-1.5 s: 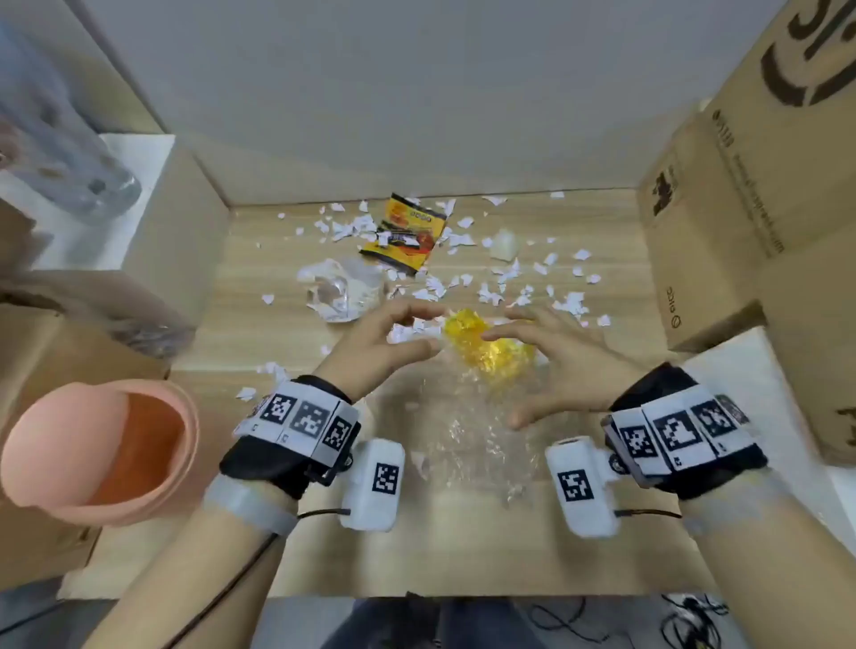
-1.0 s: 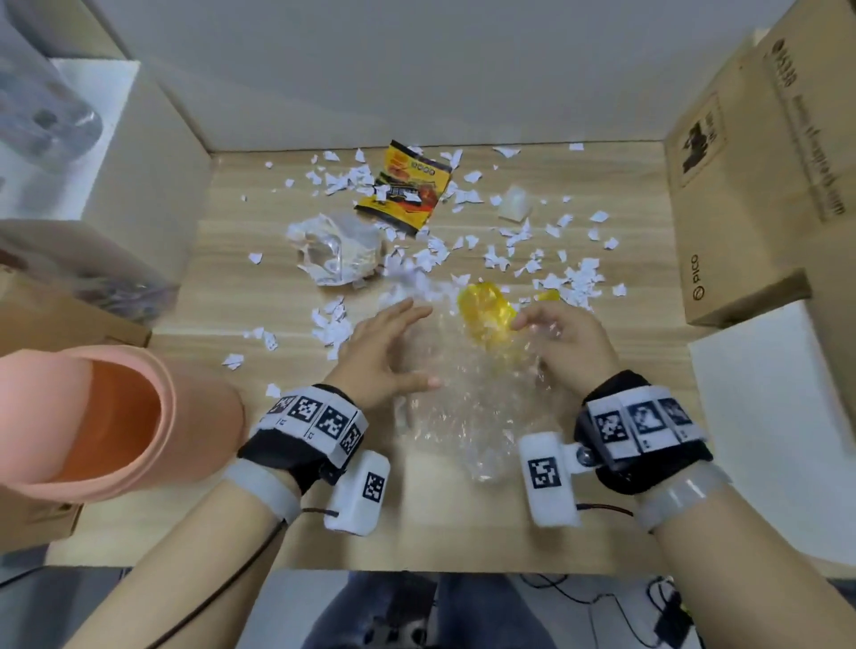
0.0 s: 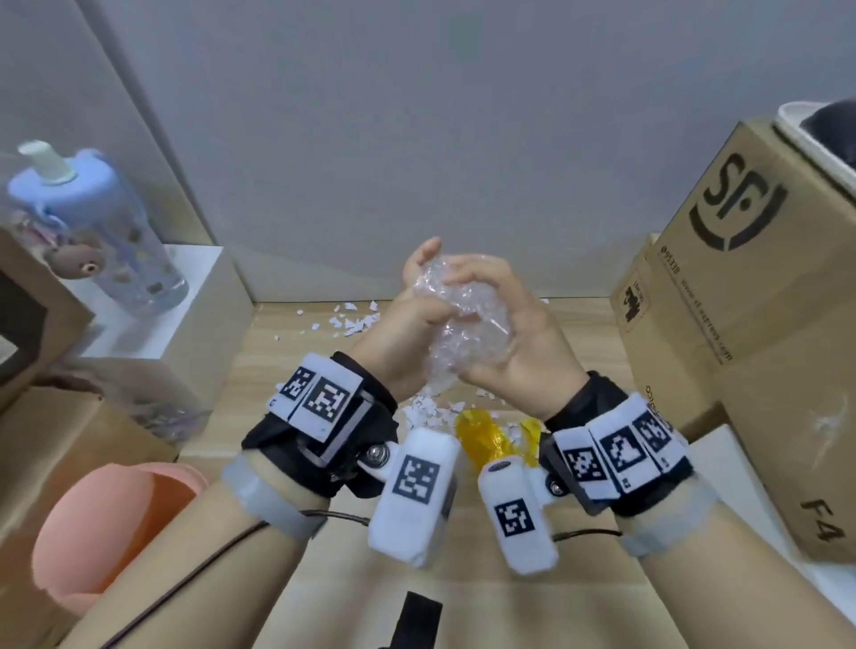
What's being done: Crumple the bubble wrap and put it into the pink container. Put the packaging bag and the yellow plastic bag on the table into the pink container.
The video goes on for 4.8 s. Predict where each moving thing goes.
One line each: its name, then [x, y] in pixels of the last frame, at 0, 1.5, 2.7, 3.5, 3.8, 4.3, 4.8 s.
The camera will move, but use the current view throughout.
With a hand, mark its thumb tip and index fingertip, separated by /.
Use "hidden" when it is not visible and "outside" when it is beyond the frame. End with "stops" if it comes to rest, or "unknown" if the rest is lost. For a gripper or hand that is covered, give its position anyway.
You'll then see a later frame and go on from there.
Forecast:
clear bubble wrap: [463, 321] [456, 324] [387, 382] [155, 456] [175, 453] [210, 442] [242, 433]
pink container with swing lid: [114, 529] [114, 529] hidden [149, 505] [156, 495] [189, 479] [225, 428]
left hand: [467, 322]/[457, 237] [472, 336]/[464, 342] [287, 364]/[291, 337] [140, 457]/[151, 427] [151, 453]/[163, 416] [209, 473]/[202, 400] [235, 411]/[218, 365]
right hand: [443, 362]/[443, 278] [422, 354]/[412, 295] [366, 339]/[366, 379] [186, 450]/[209, 421] [198, 476]/[210, 464] [239, 465]/[238, 471] [336, 421]/[342, 372]

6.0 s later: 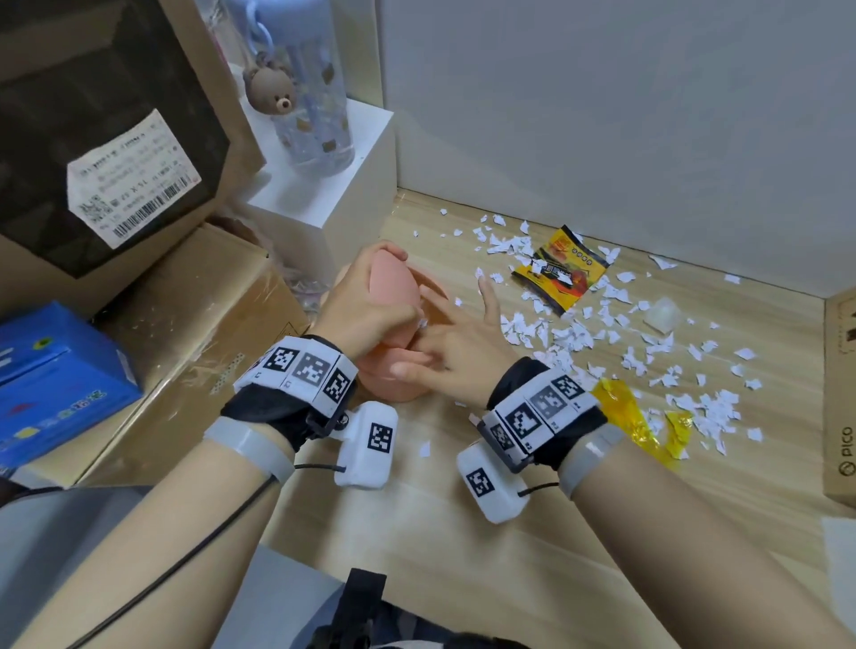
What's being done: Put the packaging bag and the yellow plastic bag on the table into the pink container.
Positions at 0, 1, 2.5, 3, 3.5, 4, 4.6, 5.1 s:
yellow and black snack packet: [562, 269] [550, 269] [445, 342] [450, 341] [455, 340] [455, 340] hidden hidden
yellow plastic bag: [642, 419] [642, 419] [642, 419] [642, 419] [642, 419] [629, 412] [459, 303] [433, 350]
pink container with swing lid: [399, 332] [416, 305] [421, 331] [420, 330] [424, 332] [427, 332] [418, 334] [412, 342]
left hand: [424, 309]/[417, 254] [430, 280]/[424, 229] [438, 315]/[443, 258] [438, 317]/[442, 258] [443, 316]/[445, 259] [448, 316]/[447, 261] [447, 328]/[445, 267] [432, 336]/[436, 274]
right hand: [395, 363]/[417, 378] [567, 277]/[562, 270] [457, 311]/[446, 312] [435, 345]/[431, 360] [526, 355]/[513, 329] [637, 455]/[634, 411] [443, 343]/[439, 361] [452, 335]/[441, 349]

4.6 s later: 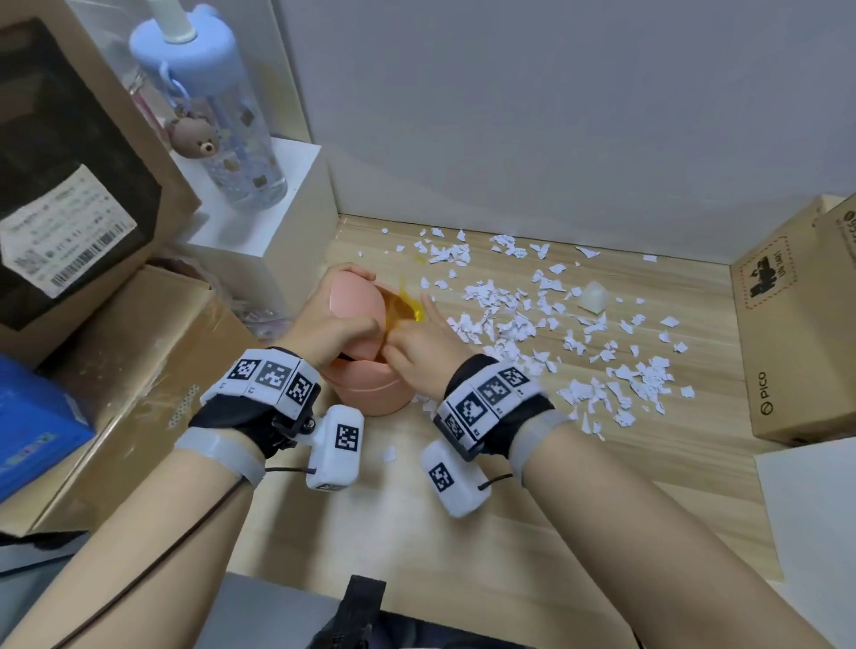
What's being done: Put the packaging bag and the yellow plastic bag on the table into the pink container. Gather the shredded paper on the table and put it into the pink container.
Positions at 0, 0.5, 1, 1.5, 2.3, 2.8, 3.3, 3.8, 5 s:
yellow plastic bag: [401, 309] [377, 354] [340, 358] [300, 358] [300, 363] [282, 357] stops
pink container with swing lid: [366, 343] [363, 351] [326, 360] [291, 372] [286, 376] [273, 376] stops
shredded white paper: [542, 321] [542, 321] [542, 321] [542, 321] [542, 321] [542, 321] [512, 332] [516, 342] [512, 357]
left hand: [381, 327]/[378, 276] [368, 336]/[370, 283] [322, 350]/[325, 296] [276, 360]/[274, 301] [262, 365]/[269, 307] [278, 336]/[258, 250] [462, 358]/[443, 336] [466, 320]/[447, 289] [525, 289]/[521, 266]
right hand: [387, 345]/[387, 364] [395, 337]/[387, 352] [327, 402]/[350, 389] [378, 400]/[374, 395] [280, 412]/[300, 398] [317, 370]/[312, 345] [615, 396]/[652, 362] [586, 364]/[605, 326] [528, 313]/[527, 288]

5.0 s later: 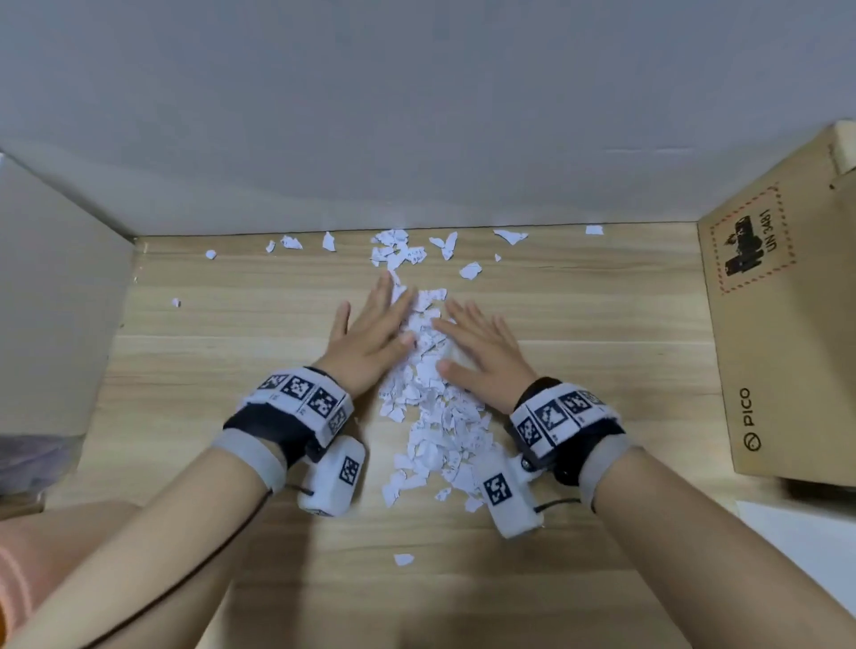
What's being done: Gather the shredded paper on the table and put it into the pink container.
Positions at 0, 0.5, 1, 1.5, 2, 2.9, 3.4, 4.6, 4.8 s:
yellow plastic bag: outside outside outside outside outside outside outside outside [43, 627]
pink container with swing lid: [47, 559] [47, 559] [47, 559] [47, 559] [47, 559] [47, 559] [47, 559] [79, 556] [175, 508]
shredded white paper: [431, 395] [437, 387] [434, 389] [433, 394] [431, 386] [442, 497] [460, 554] outside outside
left hand: [417, 335]/[415, 285] [259, 254]/[219, 232] [412, 308]/[423, 299] [324, 257]/[328, 225] [349, 264]/[367, 245] [365, 398]/[354, 354] [373, 456]/[363, 409] outside outside
right hand: [431, 362]/[429, 314] [522, 250]/[565, 220] [430, 294]/[423, 295] [405, 276]/[390, 247] [437, 264]/[427, 235] [511, 406]/[518, 355] [539, 456]/[551, 407] outside outside/[160, 624]

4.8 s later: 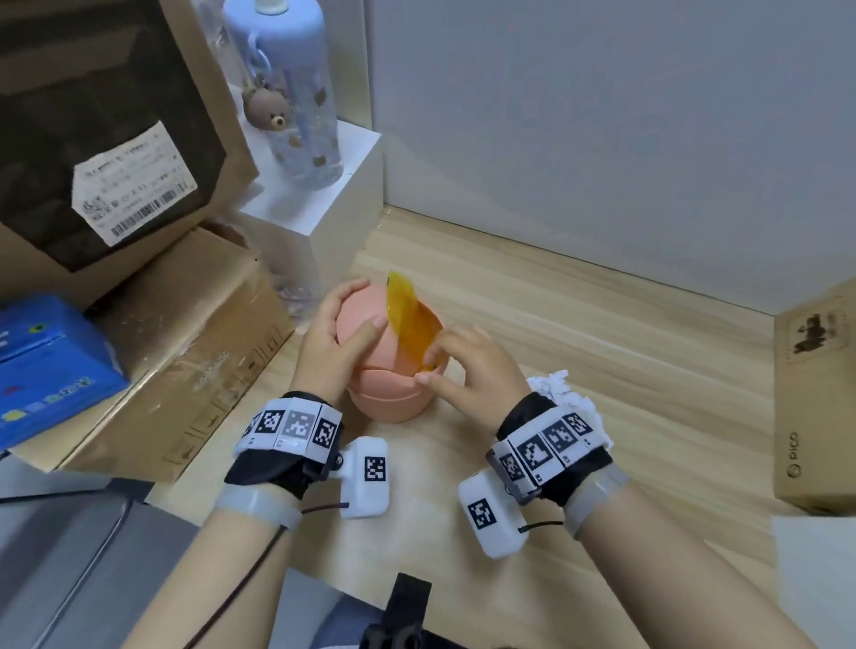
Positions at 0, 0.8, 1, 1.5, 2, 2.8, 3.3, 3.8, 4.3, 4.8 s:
yellow plastic bag: [412, 322] [446, 323] [447, 321] [461, 336] [477, 340] [477, 340] [477, 340] hidden hidden hidden
pink container with swing lid: [388, 351] [410, 339] [410, 340] [415, 348] [423, 347] [440, 342] stops
shredded white paper: [568, 404] [568, 404] [568, 404] [568, 404] [568, 404] [549, 425] [492, 334] [478, 321] [533, 420] [533, 420]
left hand: [386, 321]/[373, 281] [421, 337]/[421, 282] [424, 337]/[423, 282] [431, 335]/[426, 280] [440, 330]/[432, 278] [455, 327]/[450, 274] stops
right hand: [415, 374]/[426, 368] [384, 410]/[401, 344] [385, 410]/[398, 351] [438, 409]/[435, 359] [485, 373]/[480, 342] [564, 427]/[559, 409] [471, 349]/[471, 330] [461, 348]/[456, 293] [494, 369]/[488, 339] [444, 408]/[454, 377]

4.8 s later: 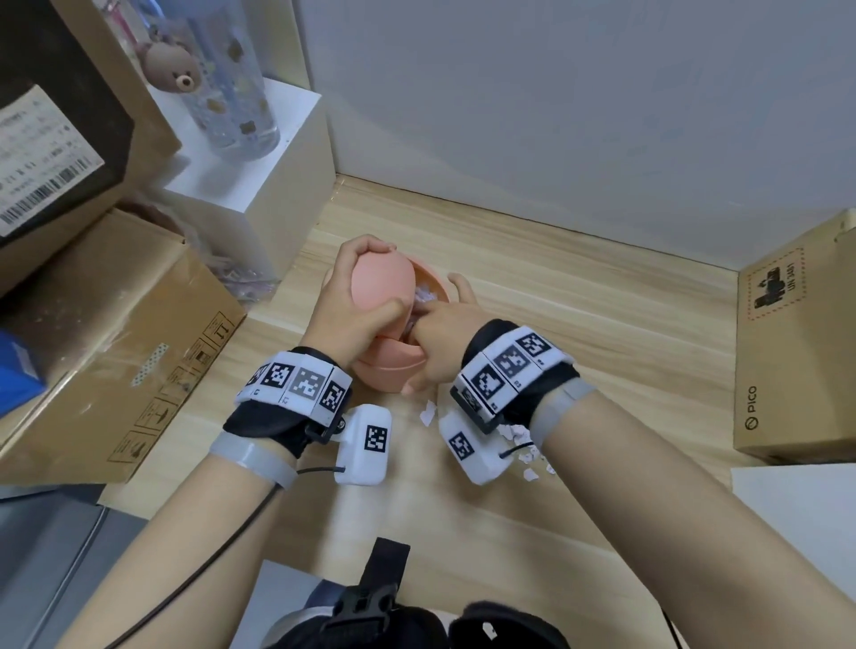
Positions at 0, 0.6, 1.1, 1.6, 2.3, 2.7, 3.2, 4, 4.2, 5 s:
shredded white paper: [522, 448] [509, 399] [488, 401] [503, 385] [429, 299] [426, 309] [528, 446] [505, 414] [489, 404] [480, 407]
left hand: [404, 303]/[394, 249] [404, 303]/[392, 251] [402, 305]/[391, 253] [401, 307]/[393, 255] [403, 305]/[393, 250] [405, 305]/[393, 249] [404, 301]/[394, 248] [404, 305]/[390, 254] [406, 304]/[390, 254] [384, 302]/[365, 251]
right hand: [401, 388]/[412, 354] [544, 462]/[555, 380] [497, 422]/[480, 382] [514, 358]/[509, 346] [423, 330]/[413, 292] [441, 386]/[417, 334] [419, 363]/[424, 333] [533, 459]/[543, 432] [511, 422]/[505, 399] [472, 449]/[465, 396]

